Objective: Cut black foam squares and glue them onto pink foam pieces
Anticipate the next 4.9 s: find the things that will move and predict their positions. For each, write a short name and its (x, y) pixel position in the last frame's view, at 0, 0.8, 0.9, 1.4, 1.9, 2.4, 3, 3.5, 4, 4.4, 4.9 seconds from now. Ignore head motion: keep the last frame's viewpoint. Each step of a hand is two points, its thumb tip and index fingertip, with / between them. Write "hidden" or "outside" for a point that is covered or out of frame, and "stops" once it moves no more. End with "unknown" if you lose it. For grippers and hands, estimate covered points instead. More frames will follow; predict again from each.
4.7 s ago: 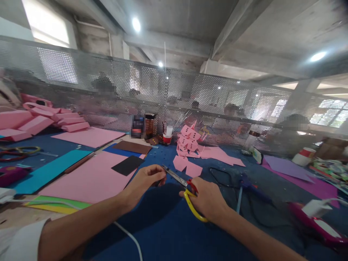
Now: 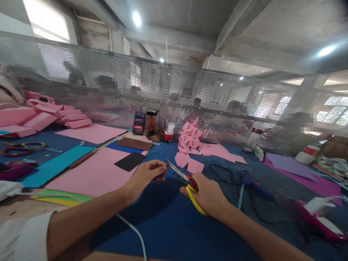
right hand: (183, 189)/(193, 184) (182, 190)/(192, 185) (182, 191)/(192, 186) (181, 192)/(193, 190) (182, 191)/(194, 190) (183, 191)/(195, 191) (183, 191)/(194, 192) (181, 190)/(192, 185) (182, 190)/(193, 186) stops

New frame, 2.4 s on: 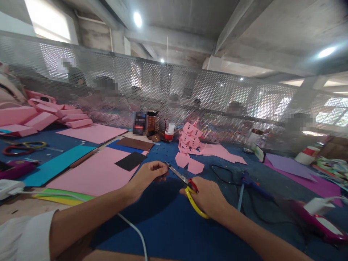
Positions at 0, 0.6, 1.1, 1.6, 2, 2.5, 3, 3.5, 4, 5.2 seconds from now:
right hand: (183, 190)/(195, 191) (183, 190)/(194, 192) (182, 190)/(192, 185) (182, 189)/(193, 186) (182, 191)/(193, 188) (182, 191)/(193, 187) (182, 191)/(194, 187) (183, 190)/(195, 188) (183, 189)/(195, 189) (182, 191)/(193, 187)

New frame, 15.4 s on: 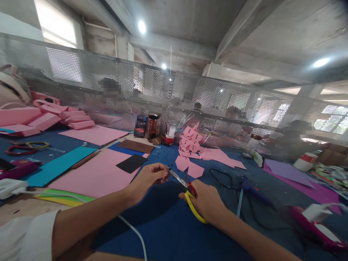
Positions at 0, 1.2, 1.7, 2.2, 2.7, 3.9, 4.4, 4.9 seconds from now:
left hand: (169, 174)/(169, 175) (172, 174)/(171, 176) (180, 194)/(179, 195) (180, 194)/(178, 195) (170, 173)/(169, 174) stops
right hand: (182, 194)/(193, 194) (183, 189)/(193, 193) (181, 195)/(184, 193) (182, 193)/(184, 194) (184, 191)/(194, 187) (184, 193)/(193, 188) (184, 192)/(194, 191) (183, 193)/(194, 193)

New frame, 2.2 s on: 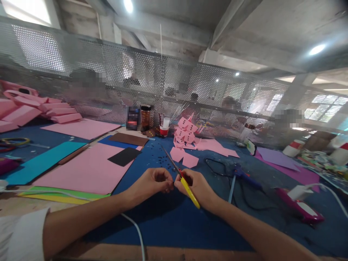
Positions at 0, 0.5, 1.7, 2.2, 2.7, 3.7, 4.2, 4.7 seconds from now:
red and yellow handled scissors: (182, 177) (183, 173) (183, 175) (183, 175) (183, 176) (185, 174) (185, 171) (186, 170)
left hand: (174, 184)/(172, 184) (163, 164)/(162, 165) (161, 164)/(162, 164) (162, 164)/(162, 165) (162, 164)/(162, 166) (162, 163)/(161, 164) (147, 149)/(146, 149) (147, 154)/(149, 152)
right hand: (176, 183)/(178, 183) (178, 181)/(188, 176) (178, 182)/(188, 177) (178, 182)/(188, 180) (178, 182)/(189, 182) (179, 179)/(189, 180) (180, 176)/(190, 179) (181, 176)/(191, 178)

